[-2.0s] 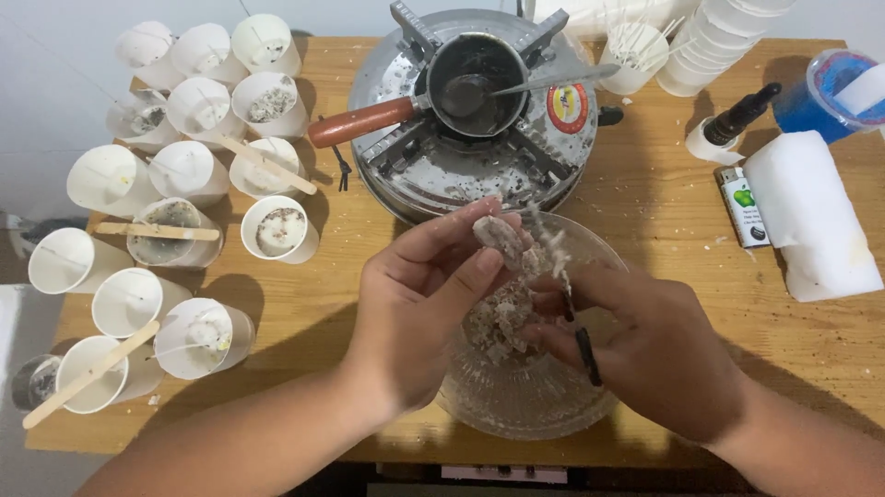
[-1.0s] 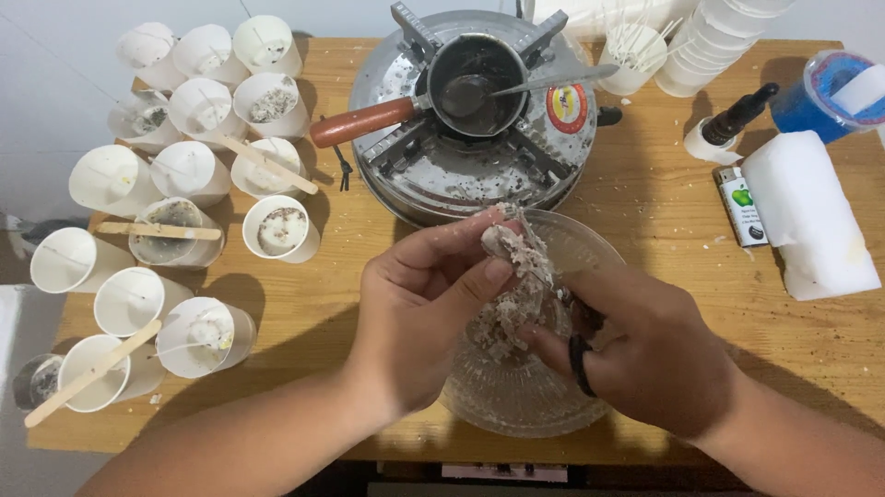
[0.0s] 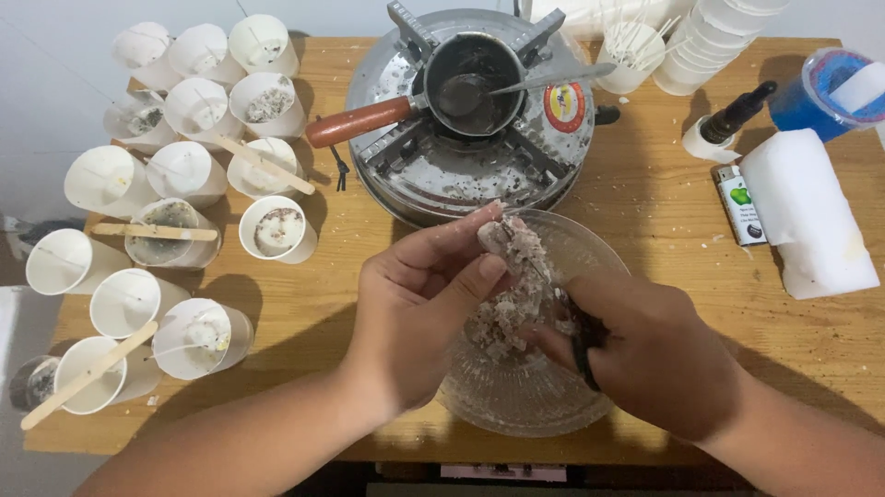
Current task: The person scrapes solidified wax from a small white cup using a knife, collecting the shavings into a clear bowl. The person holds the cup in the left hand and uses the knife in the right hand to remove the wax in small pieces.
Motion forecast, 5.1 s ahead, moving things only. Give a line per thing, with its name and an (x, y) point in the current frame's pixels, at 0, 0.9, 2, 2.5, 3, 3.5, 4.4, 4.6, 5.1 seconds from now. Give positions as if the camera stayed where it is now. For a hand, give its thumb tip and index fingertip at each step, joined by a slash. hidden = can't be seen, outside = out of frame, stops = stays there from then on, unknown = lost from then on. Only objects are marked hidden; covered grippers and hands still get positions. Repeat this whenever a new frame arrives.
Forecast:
grey-white wax piece: (496, 240) (501, 242) (502, 239) (512, 249) stops
left hand: (496, 266)/(494, 210) (504, 269)/(503, 212) (493, 260)/(493, 209) (504, 270)/(503, 223) (492, 256)/(491, 209) (499, 264)/(495, 219) (505, 272)/(492, 211) (507, 273)/(497, 229) (497, 265)/(497, 224)
right hand: (531, 337)/(593, 332) (535, 338)/(593, 329) (530, 341)/(594, 331) (532, 337)/(588, 330) (531, 343)/(576, 324) (522, 350)/(573, 323) (524, 364)/(584, 336) (529, 350)/(590, 340) (527, 348)/(582, 334)

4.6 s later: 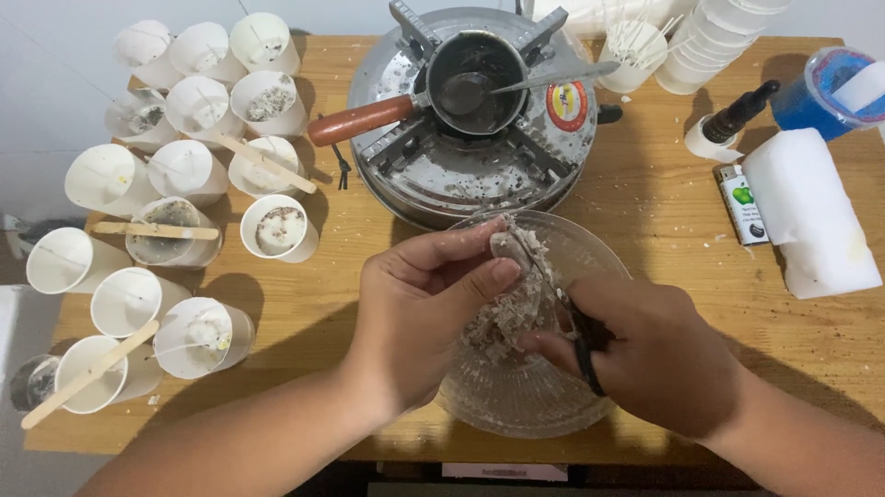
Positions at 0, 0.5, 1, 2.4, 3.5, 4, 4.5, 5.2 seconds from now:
left hand: (510, 273)/(500, 229) (500, 264)/(501, 224) (498, 263)/(500, 227) (498, 265)/(484, 232) (498, 266)/(474, 241) (493, 258)/(484, 222) (492, 256)/(488, 217) (492, 253)/(490, 215)

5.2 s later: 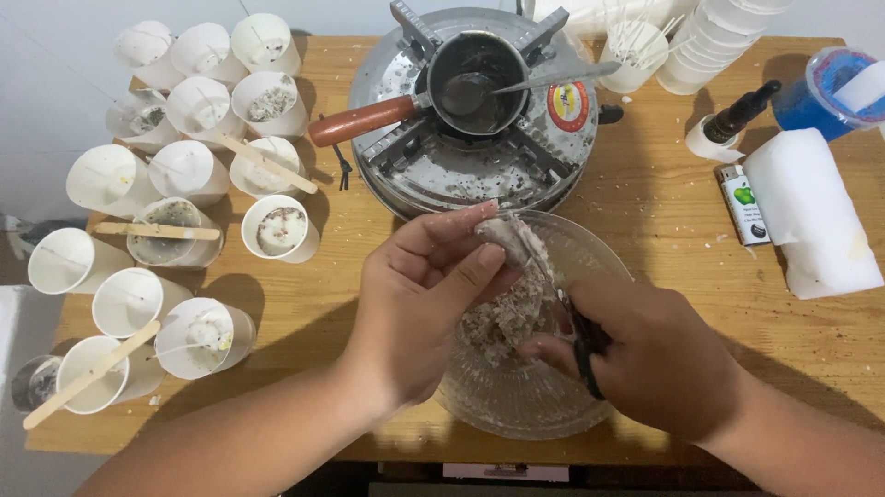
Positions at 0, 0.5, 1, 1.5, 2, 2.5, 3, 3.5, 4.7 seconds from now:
grey-white wax piece: (502, 239) (506, 240) (508, 244) (515, 250) (523, 256) (506, 244) (516, 248) (519, 246) (520, 256)
black-handled scissors: (561, 298) (562, 297) (562, 297) (562, 298) (562, 302) (564, 292) (565, 295) (568, 298) (570, 318)
left hand: (492, 252)/(491, 215) (498, 256)/(500, 215) (501, 262)/(502, 220) (513, 272)/(509, 228) (518, 277)/(518, 231) (502, 264)/(493, 195) (517, 270)/(519, 253) (509, 263)/(515, 238) (517, 274)/(511, 255)
right hand: (530, 352)/(592, 340) (532, 352)/(582, 336) (531, 353)/(589, 339) (531, 352)/(579, 334) (524, 364)/(587, 334) (528, 352)/(567, 326) (529, 352)/(590, 339) (529, 366)/(579, 326) (538, 382)/(570, 340)

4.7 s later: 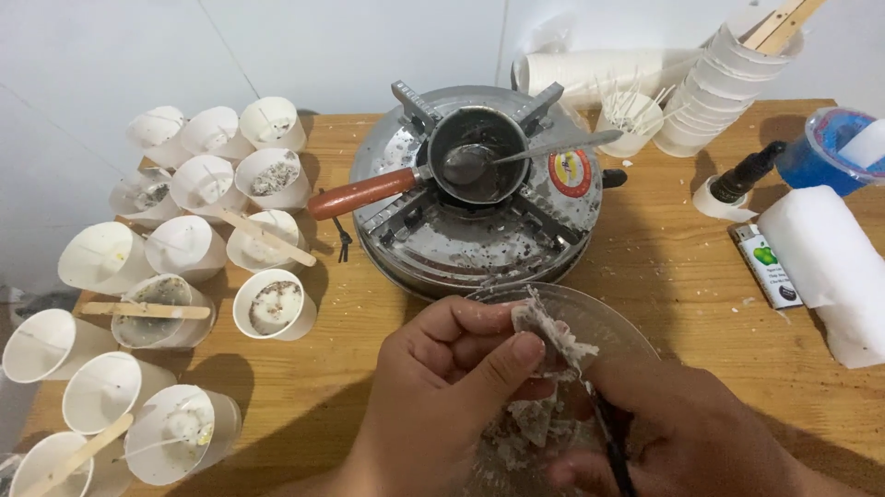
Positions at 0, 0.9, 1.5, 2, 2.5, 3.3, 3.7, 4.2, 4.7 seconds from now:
left hand: (531, 346)/(524, 324) (538, 352)/(519, 334) (535, 349)/(515, 326) (534, 348)/(510, 321) (534, 350)/(512, 321) (521, 338)/(502, 308) (523, 339)/(512, 305) (529, 344)/(525, 303) (537, 351)/(539, 307)
right hand: (562, 471)/(594, 417) (556, 447)/(600, 415) (557, 448)/(606, 425) (555, 444)/(599, 413) (551, 444)/(581, 396) (556, 446)/(607, 424) (557, 447)/(607, 421) (559, 444)/(612, 425) (556, 450)/(601, 413)

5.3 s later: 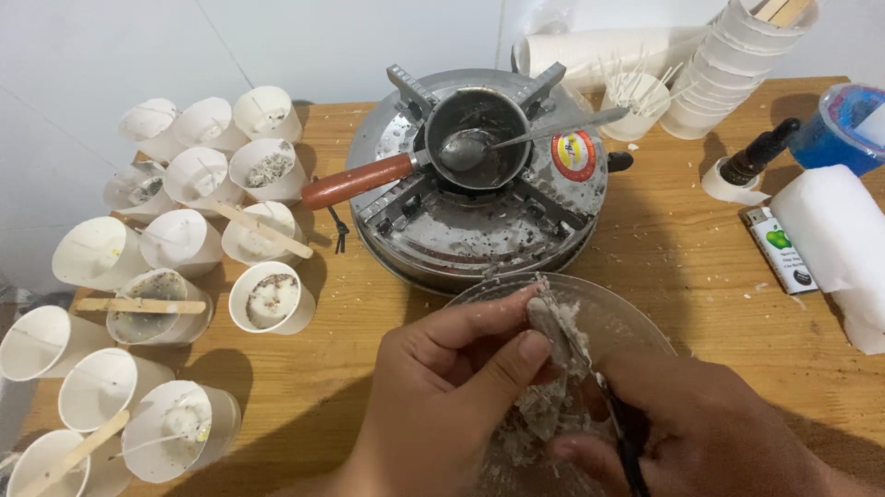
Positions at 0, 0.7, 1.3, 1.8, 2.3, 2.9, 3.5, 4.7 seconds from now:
left hand: (542, 345)/(542, 294) (545, 352)/(548, 301) (538, 344)/(531, 300) (547, 353)/(537, 310) (542, 352)/(522, 323) (541, 348)/(532, 320) (550, 356)/(542, 320) (515, 330)/(509, 260)
right hand: (563, 449)/(601, 404) (564, 459)/(563, 369) (560, 454)/(573, 375) (560, 438)/(585, 408) (561, 439)/(622, 430) (563, 442)/(618, 428) (564, 440)/(625, 437) (560, 435)/(584, 416)

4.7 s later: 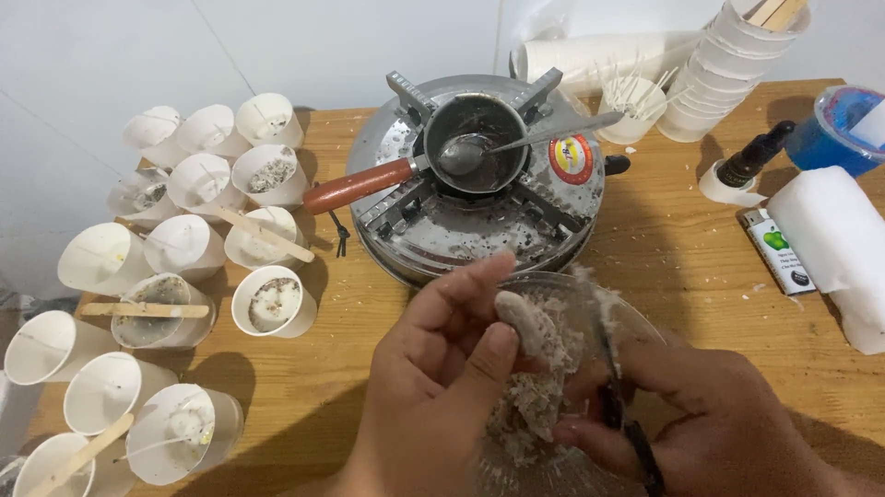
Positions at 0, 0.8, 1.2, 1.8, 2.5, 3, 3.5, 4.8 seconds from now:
grey-white wax piece: (527, 324) (520, 319) (506, 309) (515, 316) (527, 327) (530, 328) (536, 332) (527, 327)
left hand: (511, 331)/(505, 262) (511, 339)/(508, 295) (500, 326)/(492, 284) (510, 334)/(503, 286) (526, 347)/(515, 296) (530, 348)/(521, 299) (531, 348)/(528, 297) (509, 336)/(516, 291)
right hand: (558, 436)/(582, 417) (562, 429)/(556, 348) (569, 426)/(591, 403) (568, 431)/(612, 421) (560, 449)/(624, 435) (562, 436)/(630, 429) (565, 436)/(626, 427) (562, 442)/(597, 417)

